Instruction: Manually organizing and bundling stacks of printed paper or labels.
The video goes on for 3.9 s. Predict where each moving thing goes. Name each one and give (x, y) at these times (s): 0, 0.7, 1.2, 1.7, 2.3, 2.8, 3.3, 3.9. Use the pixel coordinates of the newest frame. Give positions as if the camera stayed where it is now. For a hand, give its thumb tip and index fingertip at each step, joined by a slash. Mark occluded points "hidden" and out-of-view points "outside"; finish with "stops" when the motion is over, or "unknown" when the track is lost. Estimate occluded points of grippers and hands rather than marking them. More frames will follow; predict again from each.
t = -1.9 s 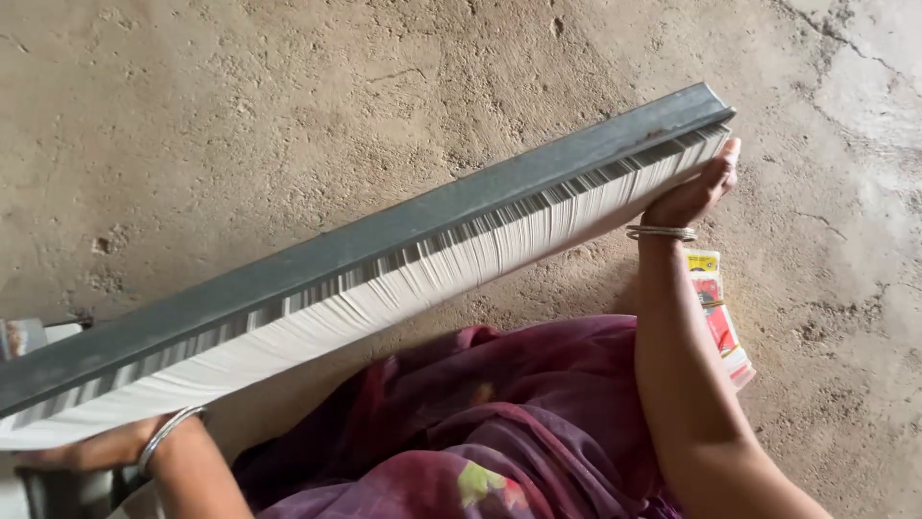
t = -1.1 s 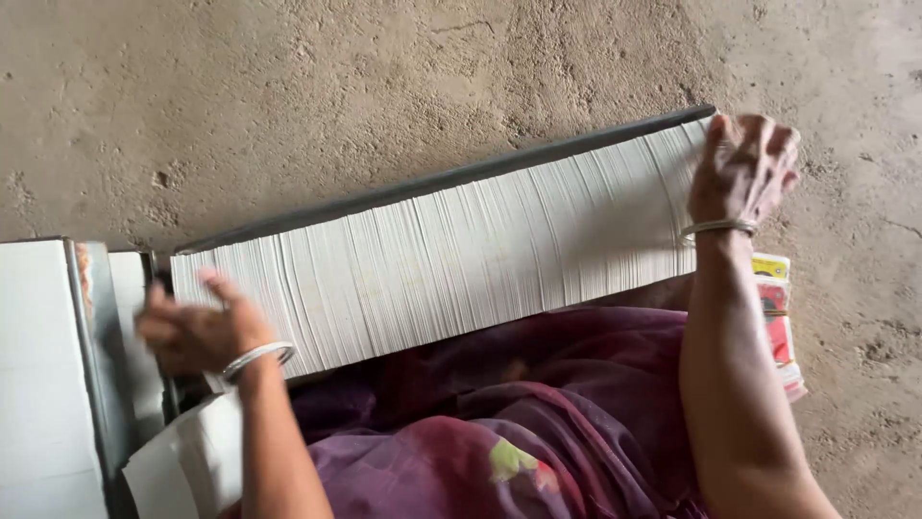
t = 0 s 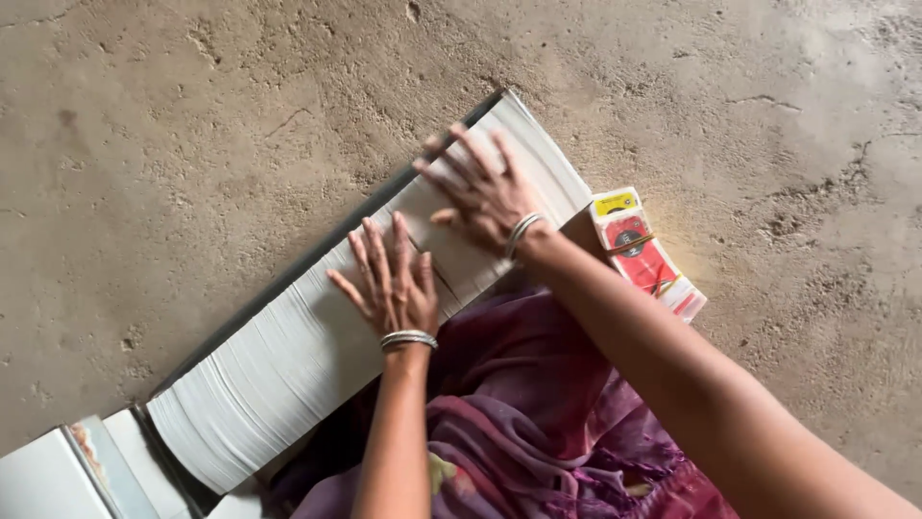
rubber-banded bundle of red and yellow labels: (641, 255) (641, 255) (662, 216) (349, 292) (155, 403) (195, 371) (223, 267) (332, 192)
left hand: (426, 250)/(390, 214) (290, 299)/(230, 295) (187, 355)/(121, 370) (116, 399)/(126, 391) (93, 410)/(120, 390) (113, 385)/(139, 373) (222, 327)/(182, 310) (292, 338)/(237, 292)
right hand: (440, 206)/(435, 149) (407, 204)/(404, 141) (607, 250)/(647, 168) (354, 318)/(299, 318) (120, 415)/(66, 378) (200, 436)/(170, 424) (228, 310)/(192, 278) (317, 277)/(287, 240)

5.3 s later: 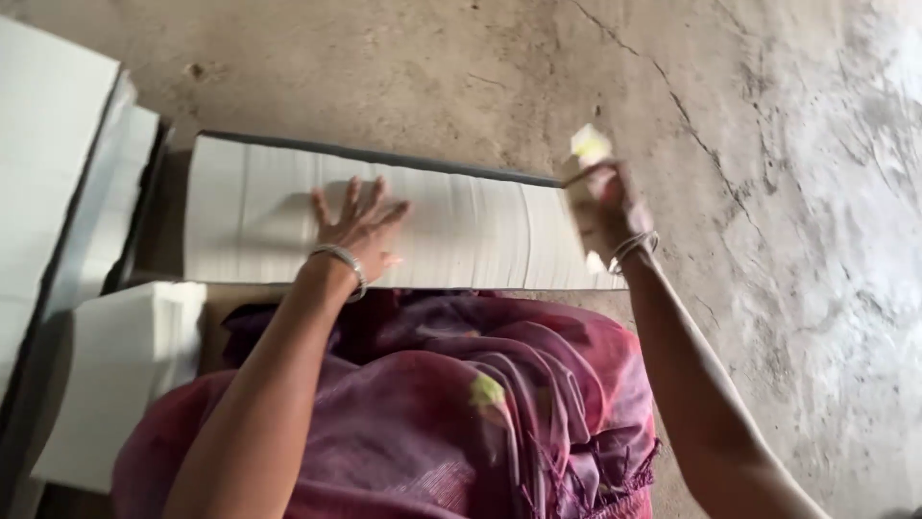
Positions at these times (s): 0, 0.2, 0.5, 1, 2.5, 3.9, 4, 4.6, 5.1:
long metal tray of white paper blanks: (408, 216) (408, 216) (408, 216) (408, 216) (408, 216) (408, 216) (436, 251) (462, 233) (482, 232)
rubber-banded bundle of red and yellow labels: (591, 195) (623, 228) (642, 251) (620, 182) (223, 240) (430, 116) (457, 104) (490, 103) (490, 103)
left hand: (401, 261)/(412, 202) (401, 255)/(412, 201) (399, 250)/(408, 198) (396, 244)/(397, 192) outside (195, 176)/(166, 184) (189, 173)/(165, 192) (105, 173)/(113, 196) (67, 208)/(51, 202)
right hand: (622, 161)/(624, 158) (653, 218)/(636, 217) (685, 209)/(733, 219) (575, 195)/(603, 172) (242, 278)/(195, 241) (425, 138)/(438, 101) (492, 134)/(502, 113) (652, 252)/(643, 270) (641, 246)/(629, 267)

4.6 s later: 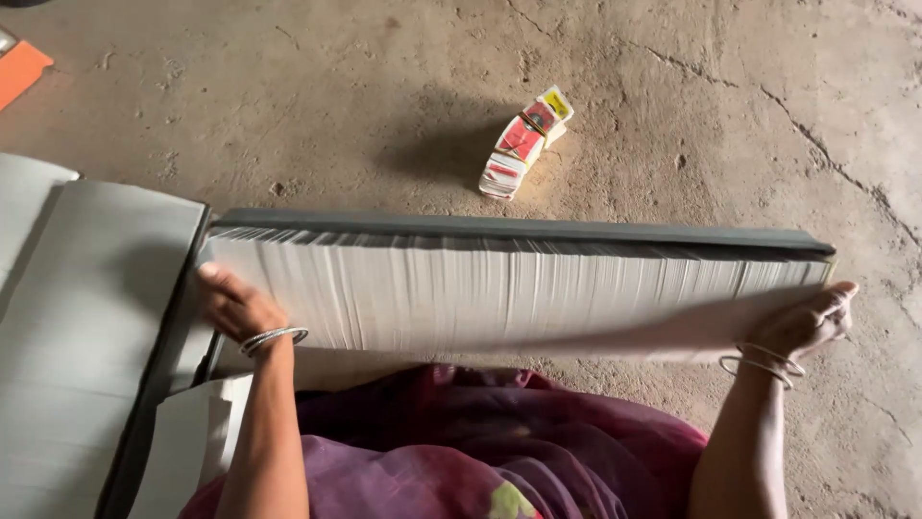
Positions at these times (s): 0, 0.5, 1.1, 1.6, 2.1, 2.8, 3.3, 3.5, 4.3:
long metal tray of white paper blanks: (519, 285) (533, 284) (523, 308) (507, 303) (498, 303) (524, 361) stops
small stack of curved white paper blanks: (190, 440) (190, 440) (190, 440) (190, 440) (190, 440) (199, 438) (205, 442) (206, 440) (700, 358)
left hand: (219, 263)/(232, 277) (198, 290)/(199, 284) (260, 252)/(261, 283) (397, 255)/(374, 214) (299, 250)/(257, 247) (236, 425)/(151, 407) (231, 459)/(182, 443) (223, 454)/(174, 445) (734, 357)/(715, 347)
right hand: (783, 291)/(774, 314) (760, 285)/(750, 311) (771, 270)/(758, 300) (705, 253)/(727, 254) (682, 294)/(726, 311) (660, 354)/(711, 340) (658, 358)/(712, 348) (662, 359)/(710, 350) (650, 393)/(687, 359)

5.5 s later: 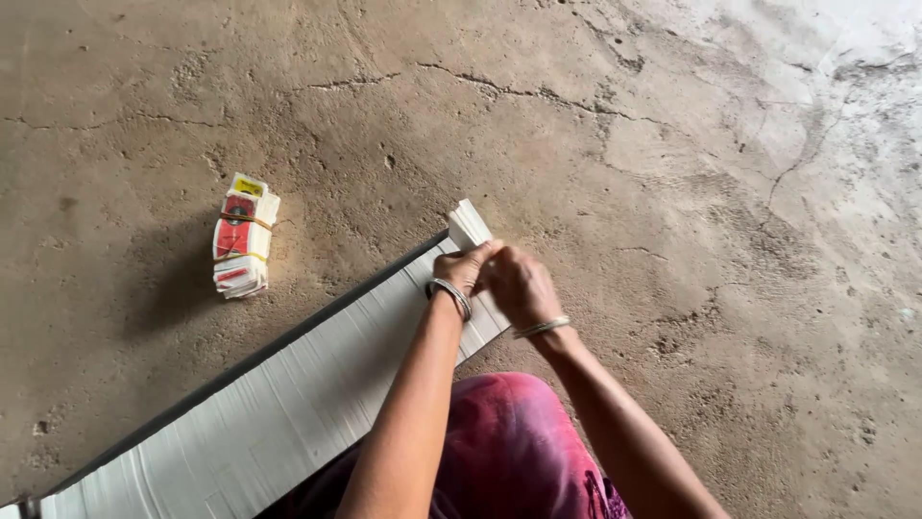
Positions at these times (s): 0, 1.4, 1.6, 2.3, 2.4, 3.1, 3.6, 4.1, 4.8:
small stack of curved white paper blanks: (475, 238) (592, 281) (595, 278) (592, 265) (601, 272) (577, 262) (593, 259) (586, 265) (586, 265)
thin batch of curved white paper blanks: hidden hidden hidden hidden hidden hidden hidden (558, 267) (543, 285)
left hand: (494, 242)/(485, 251) (468, 262)/(470, 255) (453, 232)/(450, 234) (460, 239)/(452, 242) (461, 236)/(454, 243) (485, 320)/(483, 294) (501, 320)/(491, 296) stops
right hand: (489, 266)/(501, 262) (604, 290)/(608, 270) (593, 290)/(613, 255) (577, 284)/(606, 240) (540, 294)/(559, 258) (554, 291)/(577, 262) (593, 285)/(621, 256) (575, 300)/(589, 285) (575, 282)/(579, 272)

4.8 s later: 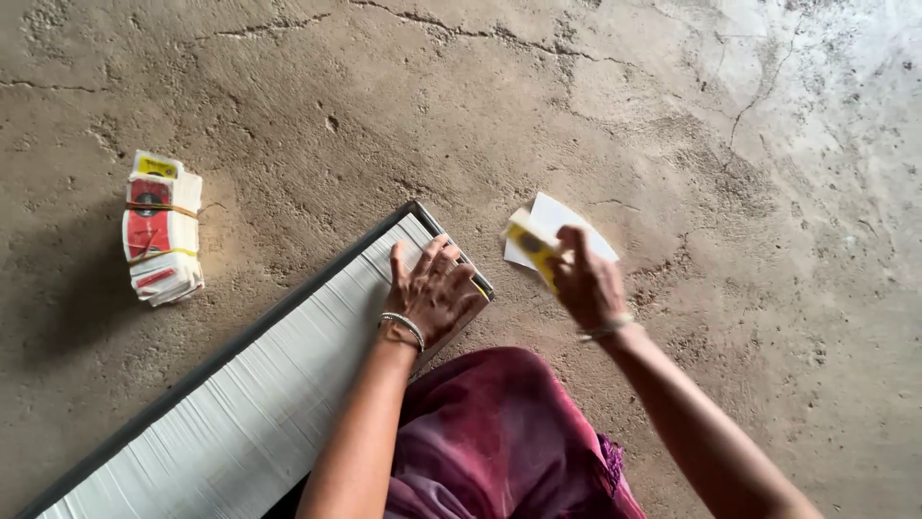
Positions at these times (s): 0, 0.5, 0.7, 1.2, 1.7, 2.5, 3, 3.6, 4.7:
thin batch of yellow-printed paper blanks: (536, 251) (563, 252) (536, 280) (554, 300) (561, 315) (468, 255) (458, 255) hidden hidden
left hand: (480, 293)/(468, 270) (479, 291)/(470, 266) (479, 293)/(469, 267) (479, 290)/(469, 263) (479, 293)/(467, 272) (476, 294)/(454, 247) (472, 295)/(460, 252) (423, 209)/(406, 217) (478, 290)/(462, 263)
right hand: (555, 249)/(560, 238) (528, 272)/(541, 242) (535, 285)/(548, 264) (564, 310)/(568, 303) (522, 262)/(534, 265) (407, 204)/(433, 212) (483, 289)/(495, 292) (492, 302)/(483, 300) (548, 253)/(578, 223)

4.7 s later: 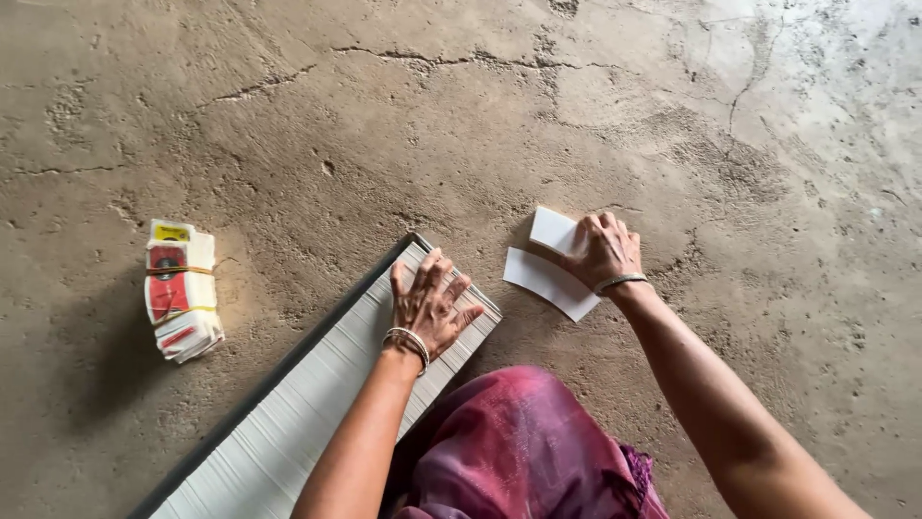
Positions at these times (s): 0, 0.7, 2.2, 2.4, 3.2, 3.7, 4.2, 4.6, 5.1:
thin batch of yellow-printed paper blanks: hidden (571, 270) (587, 296) (598, 296) (566, 310) (483, 257) (464, 240) (471, 252) (469, 254)
left hand: (481, 307)/(465, 279) (478, 294)/(462, 269) (478, 288)/(465, 260) (478, 287)/(464, 258) (478, 294)/(463, 265) (482, 292)/(471, 264) (470, 287)/(470, 260) (452, 284)/(471, 245) (448, 286)/(466, 249)
right hand: (554, 260)/(585, 225) (571, 286)/(592, 261) (584, 285)/(575, 278) (566, 296)/(567, 286) (513, 267)/(529, 277) (415, 218)/(441, 228) (478, 268)/(494, 269) (497, 286)/(508, 289) (493, 287)/(499, 296)

